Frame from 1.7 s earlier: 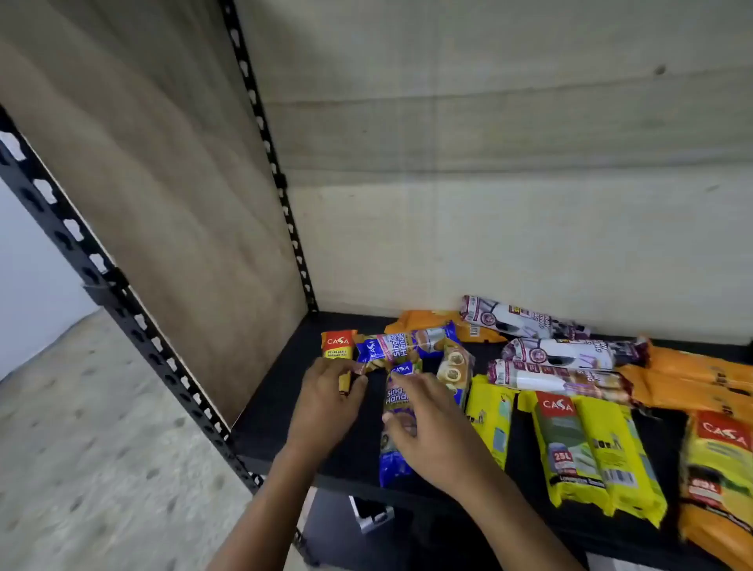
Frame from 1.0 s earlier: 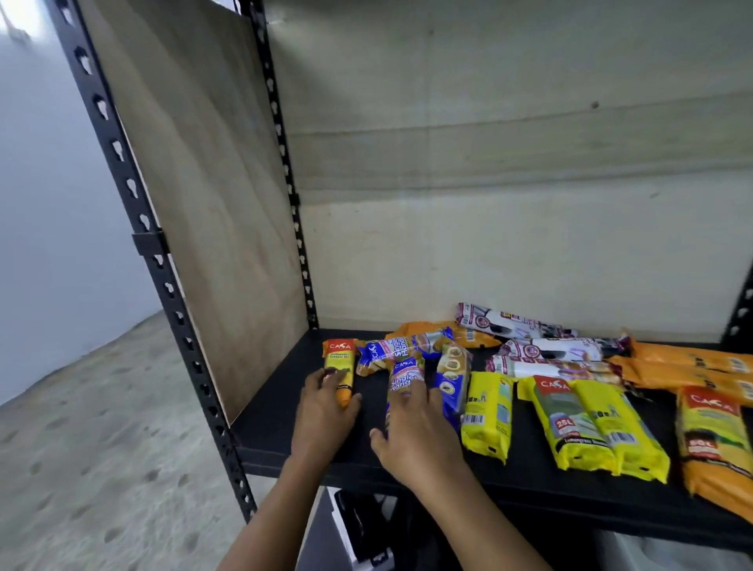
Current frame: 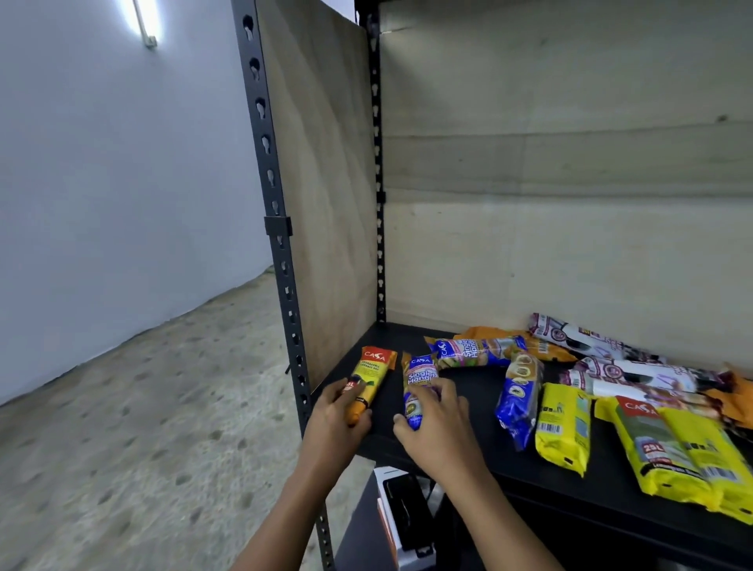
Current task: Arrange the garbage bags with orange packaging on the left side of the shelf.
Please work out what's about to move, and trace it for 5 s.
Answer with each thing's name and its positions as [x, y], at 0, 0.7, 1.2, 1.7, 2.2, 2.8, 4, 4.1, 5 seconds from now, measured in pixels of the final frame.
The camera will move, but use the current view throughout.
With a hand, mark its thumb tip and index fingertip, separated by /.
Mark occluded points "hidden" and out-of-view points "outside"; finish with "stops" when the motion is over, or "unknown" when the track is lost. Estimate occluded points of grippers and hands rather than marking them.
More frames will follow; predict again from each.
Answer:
orange garbage bag pack: outside outside outside outside outside outside outside outside [502, 342]
orange garbage bag pack: [737, 404] [737, 404] [737, 404] [737, 404] [737, 404] [737, 404] outside outside [521, 400]
blue singlet-handle bag pack: [419, 389] [520, 379] [632, 401] [611, 407] [612, 416] stops
left hand: [368, 411]/[360, 381] [450, 415]/[451, 400] [498, 421]/[497, 407] [492, 418]/[490, 398] [501, 344]/[505, 337] [698, 355]/[696, 348] outside outside [490, 352]/[473, 339]
right hand: [397, 411]/[410, 382] [502, 390]/[512, 359] [613, 415]/[620, 389] [588, 421]/[597, 400] [663, 395]/[663, 379] outside outside outside [601, 393]/[558, 359]

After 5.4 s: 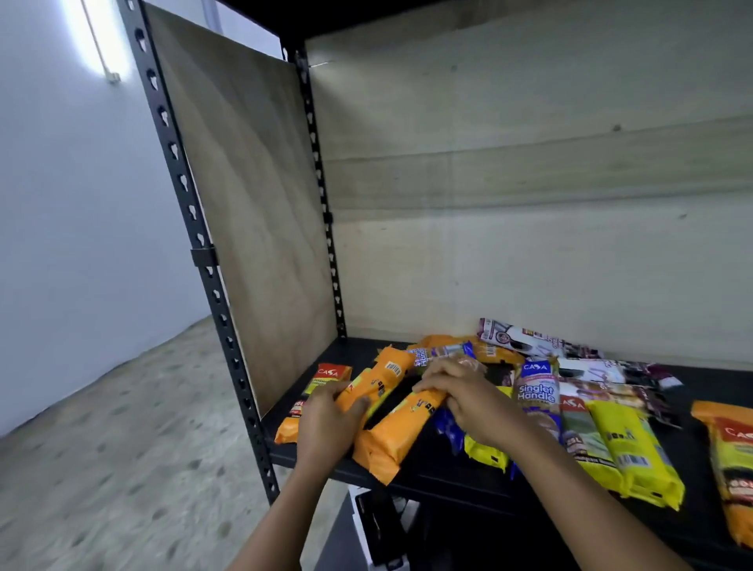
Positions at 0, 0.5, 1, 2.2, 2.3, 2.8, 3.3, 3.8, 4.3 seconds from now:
orange garbage bag pack: [369, 389] [360, 406] [355, 415] [344, 401] [342, 399] [331, 425] stops
orange garbage bag pack: [400, 431] [389, 435] [392, 434] [362, 428] stops
orange garbage bag pack: [466, 347] [466, 347] [466, 347] [466, 347] [466, 347] [466, 347] [466, 347] [459, 341] [422, 324]
left hand: [367, 393]/[348, 380] [361, 422]/[339, 411] [353, 427]/[340, 405] [350, 404]/[344, 399] [375, 391]/[371, 385] [461, 340]/[453, 332] [451, 339]/[436, 342] [452, 337]/[427, 341] [421, 313]/[398, 304]
right hand: [450, 398]/[413, 388] [424, 412]/[389, 405] [386, 437]/[392, 405] [368, 411]/[373, 386] [394, 395]/[396, 378] [473, 380]/[472, 360] [461, 395]/[466, 373] [461, 395]/[464, 375] [459, 397]/[462, 381]

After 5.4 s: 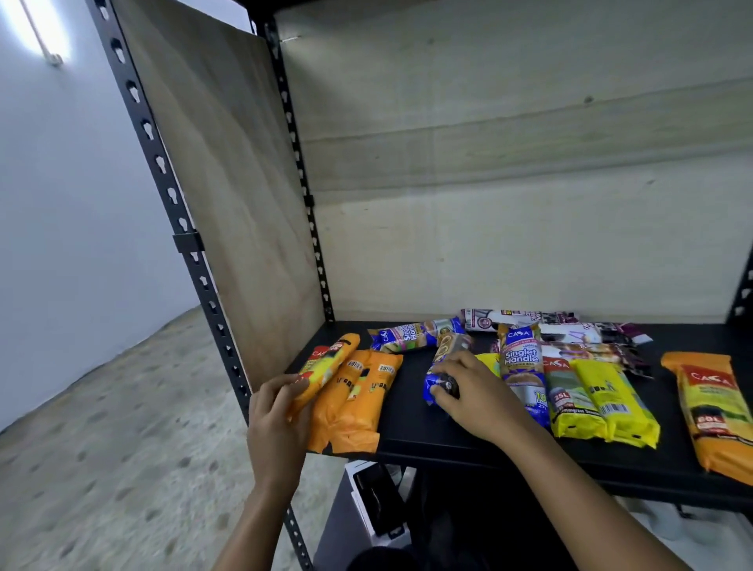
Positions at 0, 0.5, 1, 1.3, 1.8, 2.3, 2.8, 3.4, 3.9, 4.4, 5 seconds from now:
orange garbage bag pack: [715, 412] [715, 412] [715, 412] [715, 412] [720, 408] [718, 407] [601, 374] [435, 374] [367, 383] [351, 388] [347, 388]
left hand: [311, 405]/[306, 388] [333, 407]/[322, 387] [427, 354]/[423, 348] [552, 368]/[543, 353] [677, 410]/[653, 384] [668, 403]/[643, 377] [506, 368]/[499, 356] [385, 383]/[381, 376] [329, 387]/[327, 381] [330, 380]/[330, 378] [410, 372]/[409, 362]
right hand: [434, 382]/[433, 364] [431, 384]/[431, 364] [487, 368]/[483, 344] [581, 370]/[578, 348] [701, 409]/[733, 393] [705, 417]/[735, 404] [593, 380]/[607, 357] [425, 380]/[438, 354] [353, 383]/[374, 361] [342, 385]/[363, 362] [469, 369]/[471, 349]

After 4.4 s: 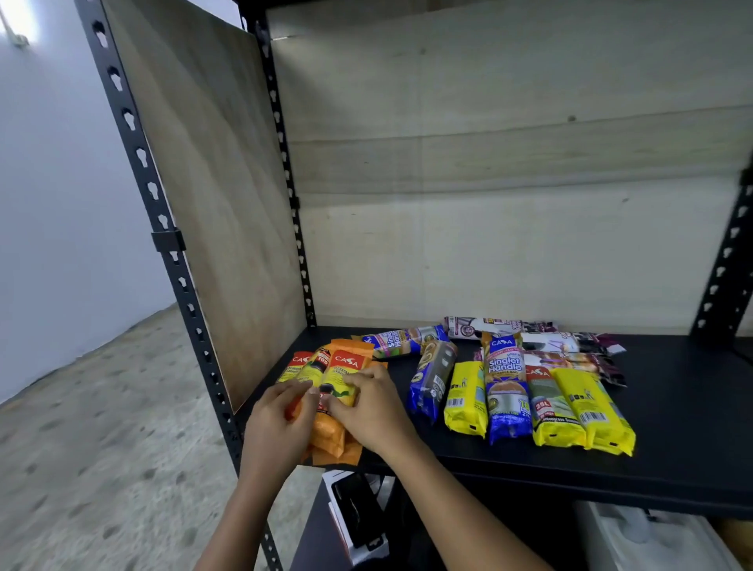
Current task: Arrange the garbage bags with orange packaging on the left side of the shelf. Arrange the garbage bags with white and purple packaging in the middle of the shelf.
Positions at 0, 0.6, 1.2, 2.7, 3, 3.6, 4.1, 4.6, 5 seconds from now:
blue singlet-handle bag pack: [506, 386] [506, 386] [510, 388] [585, 394] stops
blue singlet-handle bag pack: [432, 379] [432, 379] [438, 372] [497, 383] [492, 390] stops
yellow garbage bag pack: [466, 398] [466, 398] [472, 395] [538, 401] [536, 409] stops
yellow garbage bag pack with green and red label: [552, 406] [552, 406] [552, 401] [627, 417] stops
yellow garbage bag pack: [595, 411] [595, 411] [599, 400] [668, 410] [670, 417] stops
white and purple garbage bag roll: [559, 343] [559, 343] [559, 343] [559, 343] [559, 343] [552, 338] [557, 319] [511, 276] [447, 339]
white and purple garbage bag roll: [561, 361] [561, 361] [561, 361] [561, 361] [561, 361] [590, 360] [591, 339] [556, 299] [479, 375]
left hand: [314, 388]/[314, 385] [397, 380]/[396, 370] [499, 393]/[476, 367] [580, 402]/[549, 374] [520, 342]/[512, 333] [532, 343]/[523, 331] [527, 329]/[525, 319] [487, 298]/[477, 293] [429, 359]/[410, 356]
right hand: [327, 393]/[348, 370] [457, 378]/[459, 357] [527, 404]/[539, 369] [610, 399]/[605, 372] [617, 362]/[609, 340] [591, 366]/[581, 345] [614, 347]/[602, 322] [587, 305]/[571, 278] [514, 364]/[483, 342]

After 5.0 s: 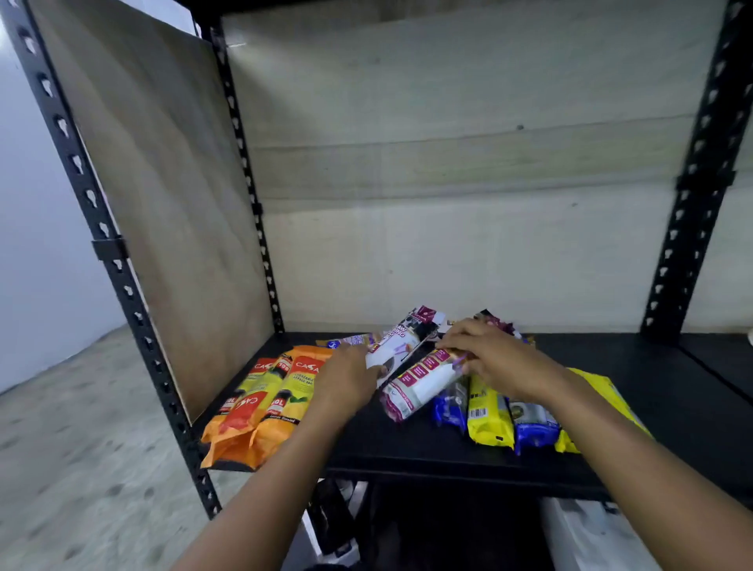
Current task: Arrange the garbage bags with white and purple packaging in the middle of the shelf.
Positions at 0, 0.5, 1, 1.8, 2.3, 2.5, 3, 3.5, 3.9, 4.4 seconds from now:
white and purple garbage bag roll: [400, 343] [369, 390] [361, 403] [357, 409] [357, 410] [358, 409] [355, 406] [357, 389] stops
white and purple garbage bag roll: [431, 377] [396, 419] [395, 420] [400, 414] [396, 414] [396, 413] [392, 410] [396, 416] stops
left hand: [385, 362]/[368, 360] [377, 403]/[348, 404] [366, 402]/[347, 391] [362, 449]/[359, 424] [364, 450]/[357, 430] [367, 448]/[361, 426] [363, 445]/[360, 414] [408, 385]/[404, 376] [441, 371]/[433, 361] [437, 377]/[429, 364]
right hand: [466, 365]/[436, 345] [422, 390]/[385, 384] [427, 379]/[413, 367] [393, 461]/[399, 437] [372, 468]/[398, 420] [376, 472]/[397, 425] [382, 464]/[396, 424] [445, 364]/[448, 364] [471, 328]/[468, 315] [454, 344]/[456, 320]

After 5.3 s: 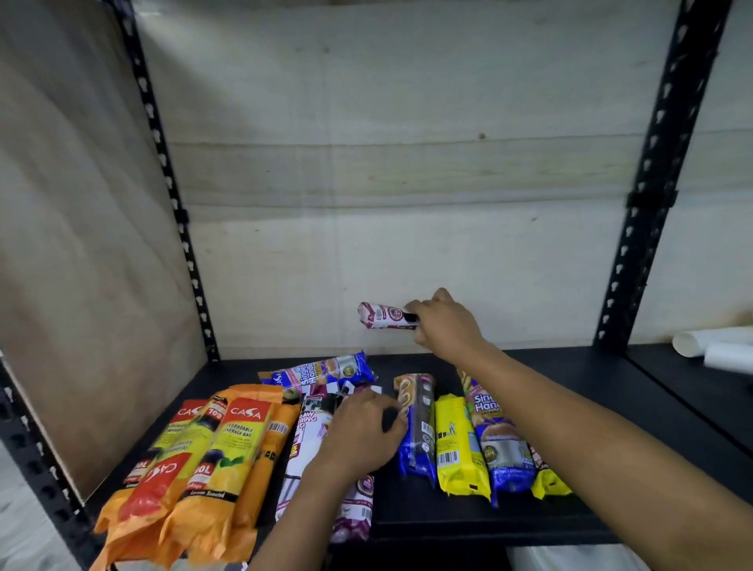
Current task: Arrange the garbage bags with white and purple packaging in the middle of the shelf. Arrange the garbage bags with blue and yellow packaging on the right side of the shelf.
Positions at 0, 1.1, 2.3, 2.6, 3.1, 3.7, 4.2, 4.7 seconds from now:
blue singlet-handle bag pack: [499, 433] [499, 433] [499, 433] [499, 433] [499, 433] [534, 425] [534, 425] [551, 439]
yellow garbage bag pack: [460, 447] [460, 447] [460, 447] [460, 447] [460, 447] [504, 455] [502, 453] [504, 445]
yellow garbage bag pack with green and red label: [545, 471] [545, 471] [545, 471] [545, 471] [545, 471] hidden hidden [596, 456]
white and purple garbage bag roll: [304, 453] [304, 453] [308, 457] [310, 467] [309, 474] stops
white and purple garbage bag roll: [409, 318] [413, 431] [396, 459] stops
left hand: [406, 413]/[401, 404] [379, 451]/[381, 416] [379, 530]/[359, 442] [383, 541]/[360, 445] [389, 471]/[371, 439] [530, 513]/[497, 422] [525, 498]/[497, 422] [588, 509]/[562, 422]
right hand: [423, 329]/[411, 309] [433, 434]/[406, 410] [395, 465]/[403, 430] [397, 460]/[403, 433] [437, 472]/[431, 435] [530, 425]/[554, 392] [525, 434]/[548, 400] [593, 447]/[603, 421]

